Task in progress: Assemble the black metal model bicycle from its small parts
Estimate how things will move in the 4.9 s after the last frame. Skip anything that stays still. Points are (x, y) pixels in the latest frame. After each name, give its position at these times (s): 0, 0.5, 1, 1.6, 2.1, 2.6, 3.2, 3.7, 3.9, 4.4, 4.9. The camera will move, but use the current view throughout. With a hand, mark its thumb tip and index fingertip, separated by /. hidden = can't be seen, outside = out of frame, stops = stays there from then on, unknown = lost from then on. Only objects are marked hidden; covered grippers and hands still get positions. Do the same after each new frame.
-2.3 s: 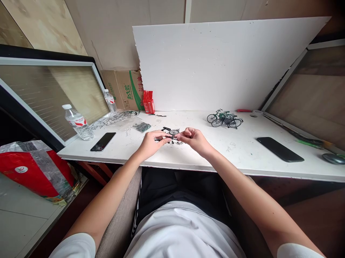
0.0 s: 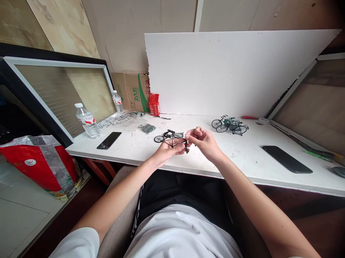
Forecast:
black model bicycle frame: (177, 143) (176, 142) (175, 140) (173, 140) (166, 135) (155, 132) (150, 133) stops
left hand: (184, 146)/(188, 141) (184, 143)/(187, 143) (182, 141)/(186, 141) (183, 145)/(183, 143) (175, 138)/(175, 137) (165, 132)/(164, 132) (161, 133)/(158, 133) stops
right hand: (186, 136)/(200, 136) (186, 136)/(199, 137) (186, 136)/(202, 137) (185, 136)/(200, 139) (193, 134)/(193, 142) (194, 142)/(194, 142) (195, 142)/(193, 143) (195, 142)/(193, 143) (195, 142)/(193, 143) (194, 142)/(193, 143) (187, 141)/(184, 139)

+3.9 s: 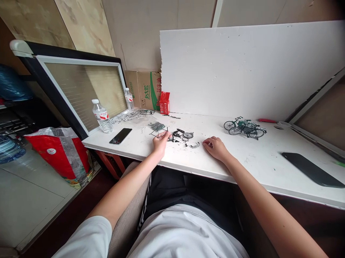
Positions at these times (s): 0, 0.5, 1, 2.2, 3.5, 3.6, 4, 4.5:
right hand: (205, 144)/(204, 144) (205, 144)/(204, 144) (197, 142)/(194, 140) (185, 136)/(185, 135) (185, 138)/(181, 128) (183, 140)/(178, 134) (186, 132)/(185, 134) (187, 139)/(190, 129)

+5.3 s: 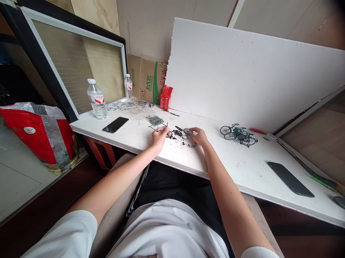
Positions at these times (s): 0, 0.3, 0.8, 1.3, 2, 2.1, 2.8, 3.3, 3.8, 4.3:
black model bicycle frame: (160, 128) (160, 127) (160, 128) (161, 128) (168, 129) (168, 129) (172, 130) (172, 130) (172, 130) (173, 133)
left hand: (169, 126)/(167, 128) (170, 125)/(167, 128) (170, 126)/(168, 128) (171, 127)/(168, 128) (177, 131)/(174, 131) (178, 132)/(174, 131) (181, 135)/(179, 134) (181, 134)/(179, 134) (182, 135)/(179, 135) (183, 138)/(180, 138)
right hand: (189, 133)/(189, 130) (180, 134)/(180, 131) (188, 133)/(187, 131) (189, 136)/(187, 136) (184, 129)/(180, 129) (183, 130)/(179, 130) (184, 129)/(180, 131) (183, 129)/(180, 133) (182, 131)/(181, 132) (183, 132)/(181, 134)

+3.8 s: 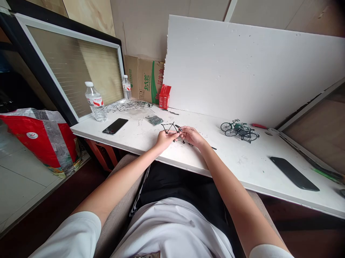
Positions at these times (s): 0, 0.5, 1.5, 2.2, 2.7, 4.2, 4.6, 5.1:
black model bicycle frame: (171, 129) (172, 132) (172, 133) (172, 133) (175, 132) (180, 140) stops
left hand: (181, 134)/(179, 134) (182, 137)/(180, 137) (182, 140)/(179, 139) (182, 139)/(178, 138) (185, 137)/(182, 137) (181, 138)/(179, 148) (180, 137)/(179, 143) (180, 139)/(180, 144)
right hand: (181, 129)/(181, 131) (182, 131)/(181, 133) (182, 135)/(181, 137) (181, 135)/(180, 137) (187, 134)/(185, 135) (190, 145)/(188, 143) (189, 147)/(188, 144) (189, 149)/(187, 145)

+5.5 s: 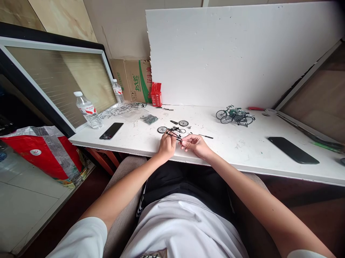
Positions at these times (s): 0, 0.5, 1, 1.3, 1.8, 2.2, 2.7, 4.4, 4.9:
black model bicycle frame: (174, 135) (174, 136) (174, 137) (173, 136) (171, 137) (171, 137) (173, 137) (166, 127) (166, 126)
left hand: (175, 135)/(177, 140) (175, 137)/(177, 141) (176, 138)/(177, 142) (174, 137)/(176, 141) (172, 137)/(174, 142) (173, 137)/(174, 142) (175, 139)/(176, 144) (169, 126)/(166, 137) (168, 126)/(166, 137)

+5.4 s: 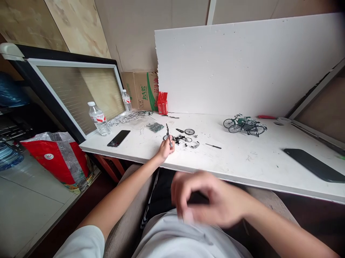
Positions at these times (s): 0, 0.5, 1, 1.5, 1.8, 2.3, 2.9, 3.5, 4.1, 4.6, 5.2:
left hand: (172, 132)/(170, 144) (169, 131)/(170, 143) (173, 133)/(172, 142) (172, 133)/(175, 137) (174, 135)/(174, 139) (173, 134)/(173, 139) (176, 136)/(176, 138) (176, 136)/(176, 138) (175, 137)/(174, 138) stops
right hand: (189, 245)/(181, 231) (189, 145)/(186, 134) (178, 151)/(176, 146) (182, 147)/(179, 143) (183, 146)/(180, 141) (192, 147)/(188, 136) (189, 148)/(187, 144) (192, 146)/(187, 141) (196, 146)/(191, 138) (193, 149)/(187, 143) (192, 147)/(187, 141)

